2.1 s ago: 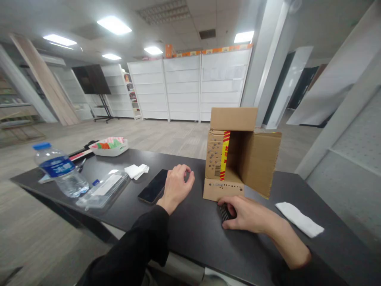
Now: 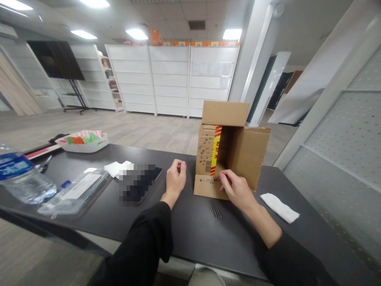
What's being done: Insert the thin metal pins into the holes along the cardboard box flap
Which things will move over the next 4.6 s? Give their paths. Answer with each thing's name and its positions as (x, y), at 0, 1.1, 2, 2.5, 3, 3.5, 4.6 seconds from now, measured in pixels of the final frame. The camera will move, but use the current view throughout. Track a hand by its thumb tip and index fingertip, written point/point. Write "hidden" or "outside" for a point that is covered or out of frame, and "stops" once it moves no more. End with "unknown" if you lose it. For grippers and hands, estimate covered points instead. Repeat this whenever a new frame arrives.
thin metal pin: (214, 209) (214, 209) (214, 209) (214, 209) (214, 209) hidden (203, 208)
right hand: (220, 176)/(218, 178) (218, 179)/(216, 179) (215, 182)/(212, 180) (216, 182)/(213, 181) (215, 183)/(211, 182) (212, 204)/(208, 203) (211, 207)/(206, 207)

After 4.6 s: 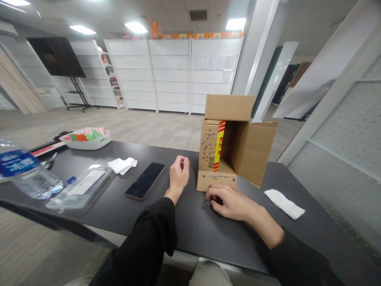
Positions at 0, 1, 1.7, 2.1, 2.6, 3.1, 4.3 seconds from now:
thin metal pin: (206, 203) (202, 198) (214, 175) (218, 174) (220, 173) (219, 173) (217, 176)
right hand: (214, 203)/(209, 203) (206, 195)/(205, 200) (218, 177)/(215, 176) (220, 174)/(218, 173) (223, 173)/(221, 169) (223, 173)/(222, 169) (221, 176)/(218, 178)

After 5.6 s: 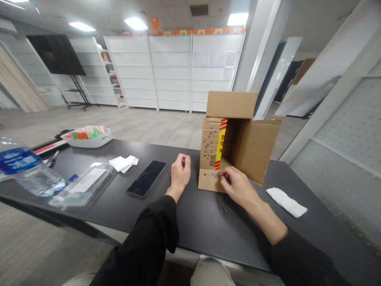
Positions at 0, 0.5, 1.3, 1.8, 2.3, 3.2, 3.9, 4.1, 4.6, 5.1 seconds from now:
thin metal pin: (220, 204) (216, 203) (210, 202) (210, 191) (219, 175) (221, 174) stops
right hand: (224, 178)/(221, 178) (224, 202)/(213, 200) (217, 204)/(212, 207) (215, 192)/(214, 194) (223, 176)/(223, 177) (223, 175)/(223, 175) (226, 174)/(226, 174) (226, 175)/(226, 175) (224, 178)/(224, 178) (227, 175)/(225, 176)

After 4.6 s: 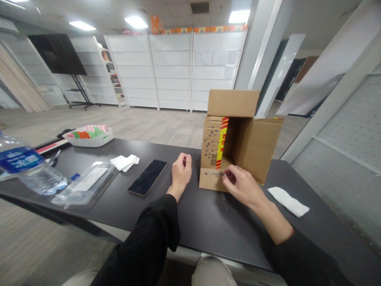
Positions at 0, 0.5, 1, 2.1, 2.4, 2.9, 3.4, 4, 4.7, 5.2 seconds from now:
thin metal pin: (224, 203) (224, 203) (224, 203) (224, 203) (218, 207) (210, 205) (208, 190) (221, 171) (225, 171) (224, 174)
right hand: (225, 177)/(225, 177) (228, 174)/(226, 175) (227, 175)/(226, 177) (229, 198)/(217, 198) (223, 203)/(216, 205) (218, 204)/(214, 205) (217, 194)/(209, 194) (227, 175)/(220, 170) (231, 172)/(226, 170) (228, 175)/(222, 175)

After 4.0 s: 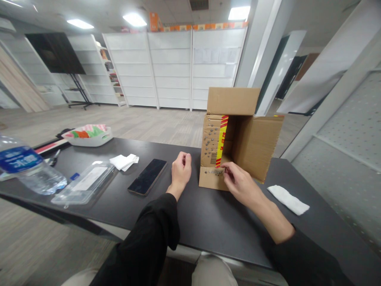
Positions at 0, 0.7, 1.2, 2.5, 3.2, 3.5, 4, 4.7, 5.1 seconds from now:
right hand: (227, 174)/(220, 169) (231, 170)/(226, 168) (228, 174)/(222, 174) (230, 174)/(228, 175) (224, 174)/(222, 174) (219, 175)/(217, 174) (215, 174)/(213, 175) (209, 175)/(207, 175) (211, 174)/(209, 175)

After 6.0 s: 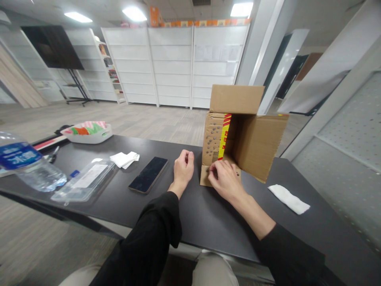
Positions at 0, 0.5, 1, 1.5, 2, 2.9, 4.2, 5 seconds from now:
right hand: (213, 172)/(211, 173) (214, 177)/(208, 175) (212, 173)/(205, 174) (212, 172)/(205, 173) (210, 172)/(206, 173) (203, 201)/(197, 203) (207, 204)/(204, 204) (203, 193)/(203, 194)

